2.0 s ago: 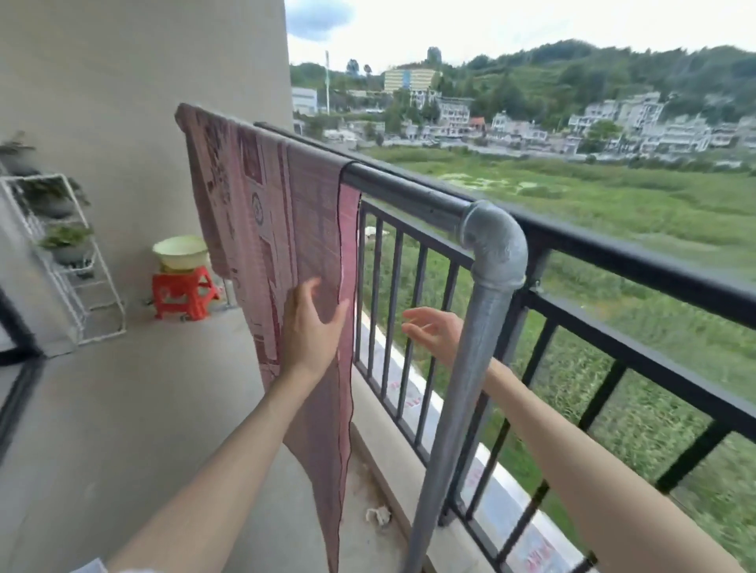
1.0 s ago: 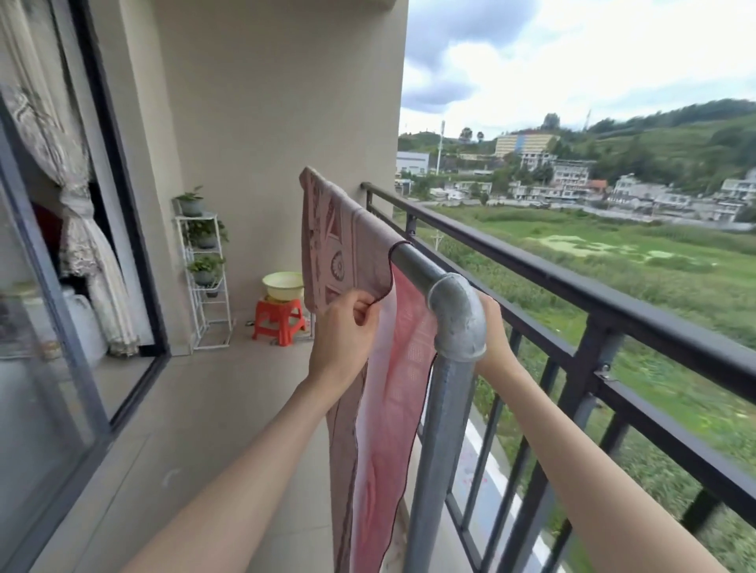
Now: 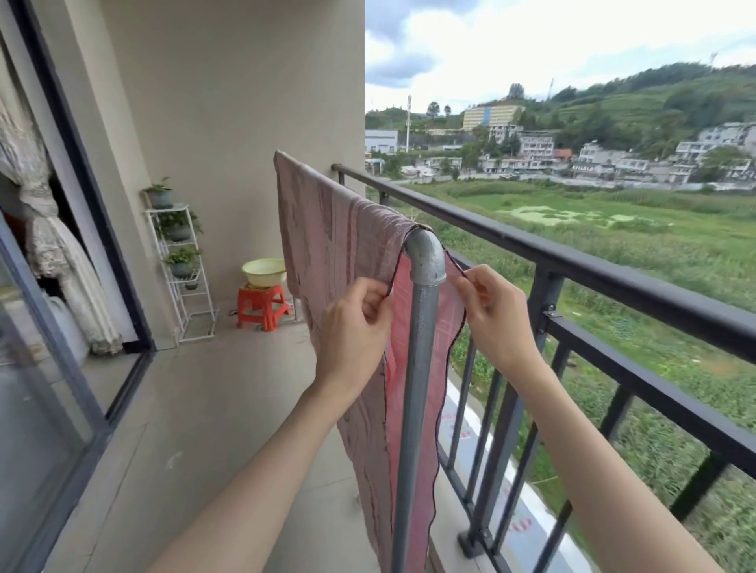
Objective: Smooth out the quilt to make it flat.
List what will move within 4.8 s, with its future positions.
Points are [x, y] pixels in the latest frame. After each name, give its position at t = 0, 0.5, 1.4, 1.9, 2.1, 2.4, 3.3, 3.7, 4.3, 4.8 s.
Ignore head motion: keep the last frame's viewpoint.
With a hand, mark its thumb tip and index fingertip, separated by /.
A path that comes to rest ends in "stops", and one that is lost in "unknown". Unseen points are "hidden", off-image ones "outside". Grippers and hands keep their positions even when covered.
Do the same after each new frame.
pink patterned quilt: [348, 266] [361, 298] [371, 311] [353, 313] [347, 327] [346, 342] [344, 353] [340, 351] [335, 332] [343, 335]
left hand: [391, 295]/[393, 297] [394, 310]/[393, 316] [427, 325]/[422, 320] [382, 428]/[361, 397] [372, 478]/[360, 483] [320, 483]/[318, 488] [300, 498]/[298, 498] [332, 539]/[329, 547] [385, 543]/[389, 560] [414, 507]/[400, 494]
right hand: [457, 277]/[465, 297] [462, 309]/[479, 337] [467, 368]/[471, 384] [414, 497]/[424, 443] [417, 519]/[416, 488] [487, 475]/[483, 491] [501, 479]/[491, 490] [483, 515]/[482, 531] [438, 558]/outside [434, 505]/[422, 500]

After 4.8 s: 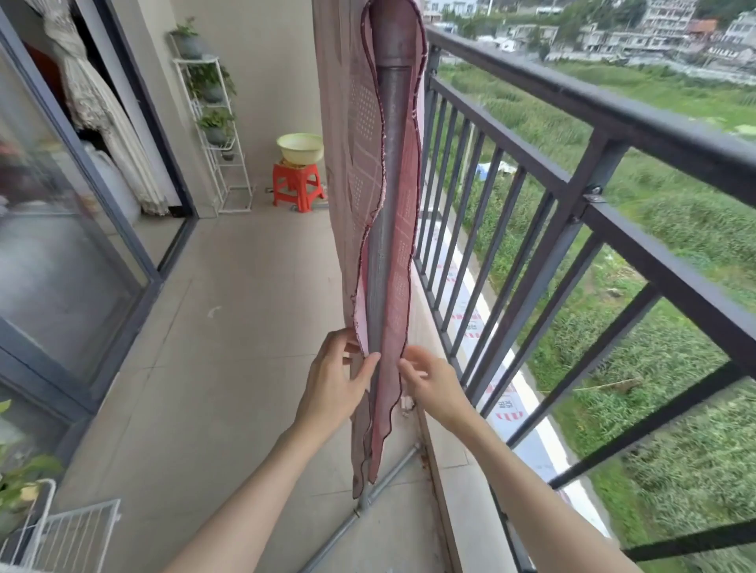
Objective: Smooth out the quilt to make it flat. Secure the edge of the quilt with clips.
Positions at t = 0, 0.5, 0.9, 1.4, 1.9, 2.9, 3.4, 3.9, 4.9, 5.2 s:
pink patterned quilt: [357, 207] [363, 217] [370, 194] [378, 152] [362, 440] stops
white plastic clip: hidden hidden hidden hidden hidden outside outside outside [317, 401] [384, 342]
white plastic clip: hidden hidden hidden hidden hidden outside outside outside [335, 448] [391, 420]
left hand: [375, 354]/[364, 341] [386, 52]/[382, 41] [396, 13]/[399, 27] [411, 179]/[434, 114] [379, 374]/[419, 345] outside outside outside [332, 383]/[349, 380] [339, 308]/[346, 298]
right hand: [398, 359]/[390, 353] [422, 66]/[422, 10] [450, 41]/outside [457, 119]/[432, 90] [433, 425]/[482, 404] outside outside outside [318, 411]/[312, 412] [399, 353]/[384, 373]

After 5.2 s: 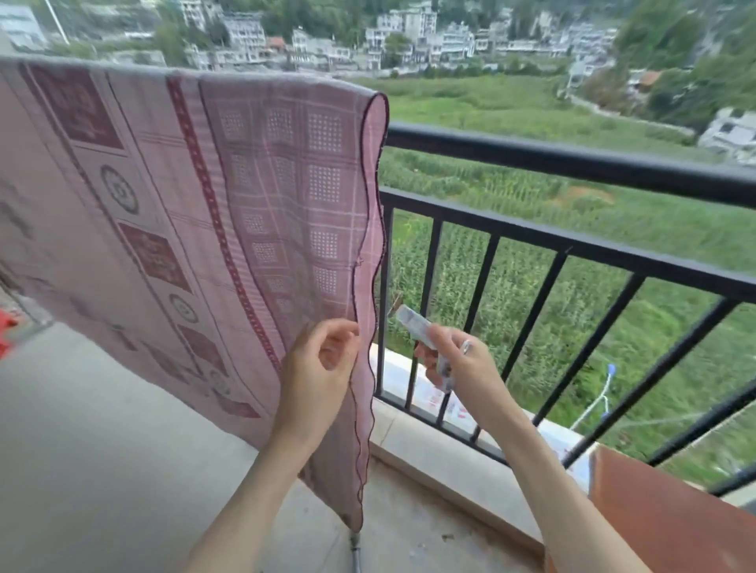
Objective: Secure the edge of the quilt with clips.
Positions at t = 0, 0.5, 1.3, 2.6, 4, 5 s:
pink patterned quilt: [177, 236] [162, 237] [177, 235] [209, 239] [271, 325] [279, 345]
white plastic clip: [417, 326] [384, 259] [381, 289] [409, 324] [342, 275] hidden
white plastic clip: [450, 367] [402, 305] [399, 317] [446, 334] [391, 468] [391, 448]
left hand: [358, 337]/[360, 325] [356, 315]/[340, 295] [370, 327]/[350, 309] [364, 337]/[361, 327] [353, 482]/[341, 469] [348, 461]/[346, 459]
right hand: [425, 326]/[417, 351] [397, 254]/[368, 259] [387, 271]/[362, 288] [411, 326]/[412, 337] [377, 464]/[377, 453] [381, 444]/[378, 447]

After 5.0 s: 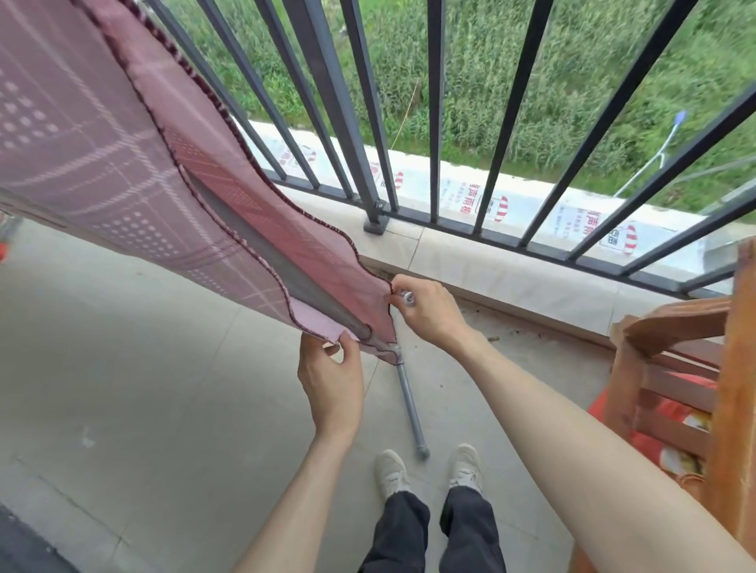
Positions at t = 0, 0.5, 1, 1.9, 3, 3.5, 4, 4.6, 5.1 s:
pink patterned quilt: [154, 177] [155, 177] [159, 218] [185, 238] [145, 23] stops
white plastic clip: [408, 298] [394, 326] [397, 344] [393, 349] [391, 327] stops
left hand: [340, 335]/[337, 333] [357, 321]/[357, 323] [357, 310]/[346, 317] [359, 319]/[354, 320] [388, 376]/[386, 361] outside outside outside outside
right hand: [391, 297]/[388, 301] [372, 326]/[371, 332] [377, 348]/[365, 326] [403, 354]/[392, 373] [433, 358]/[414, 372] outside outside outside [3, 489]/outside

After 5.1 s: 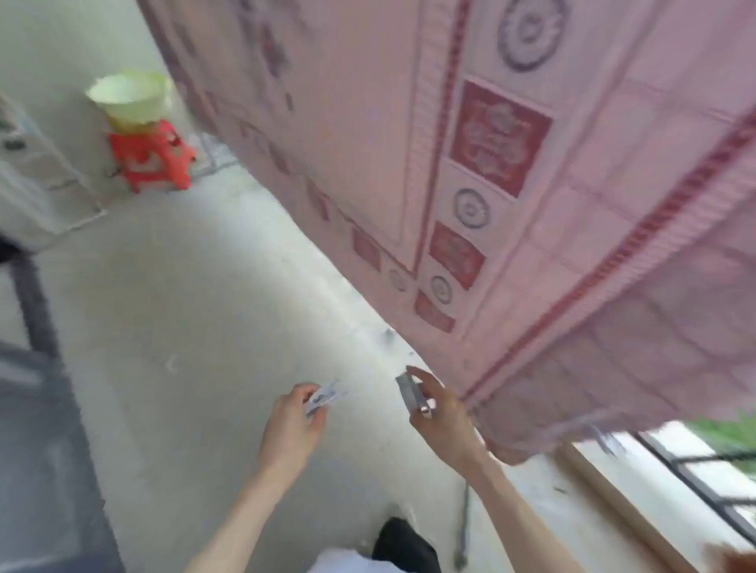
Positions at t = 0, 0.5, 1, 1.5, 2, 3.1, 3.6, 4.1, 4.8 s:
pink patterned quilt: [496, 189] [496, 189] [496, 189] [496, 189] [496, 189] outside outside outside outside
white plastic clip: [321, 398] [175, 222] [78, 121] [54, 20] outside outside outside hidden hidden
white plastic clip: [413, 393] [258, 186] [139, 88] [99, 27] outside outside outside outside outside
left hand: [317, 409]/[320, 397] [182, 238]/[175, 234] [89, 138]/[85, 136] [73, 41]/[66, 37] outside outside outside [112, 8]/[119, 11] outside
right hand: [418, 413]/[403, 371] [271, 214]/[256, 186] [155, 114]/[140, 92] [117, 46]/[107, 41] outside outside outside outside outside

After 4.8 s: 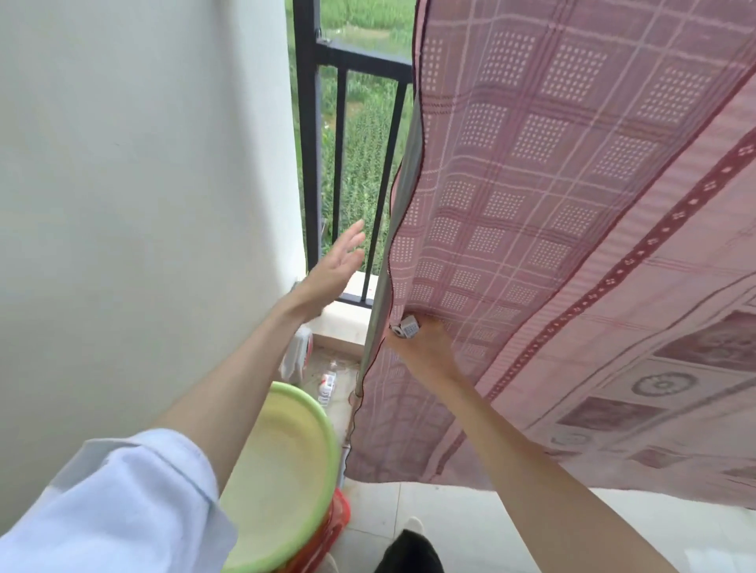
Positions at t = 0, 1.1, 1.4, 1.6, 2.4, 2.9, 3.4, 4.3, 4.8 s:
pink patterned quilt: [573, 248] [569, 235] [574, 234] [583, 233] [606, 233] [609, 224] [595, 217] [573, 228] [557, 236]
white plastic clip: hidden hidden [382, 346] [391, 331] [367, 287] [376, 247] [369, 293] [364, 263] [355, 258]
white plastic clip: [408, 327] [388, 315] [402, 321] [421, 326] [396, 336] [392, 316] [378, 352] [359, 317] [358, 348]
left hand: [366, 250]/[367, 224] [400, 252]/[390, 229] [392, 241]/[384, 245] [396, 225]/[388, 236] [388, 224]/[383, 233] [379, 233]/[375, 232] [380, 225]/[374, 230] [375, 225]/[365, 239] [317, 255]/[333, 254]
right hand: [389, 333]/[398, 343] [372, 319]/[378, 327] [369, 321]/[372, 334] [396, 295]/[386, 315] [360, 305]/[347, 328] [368, 257]/[345, 285] [363, 308]/[340, 335] [355, 274]/[331, 266] [347, 327]/[348, 329]

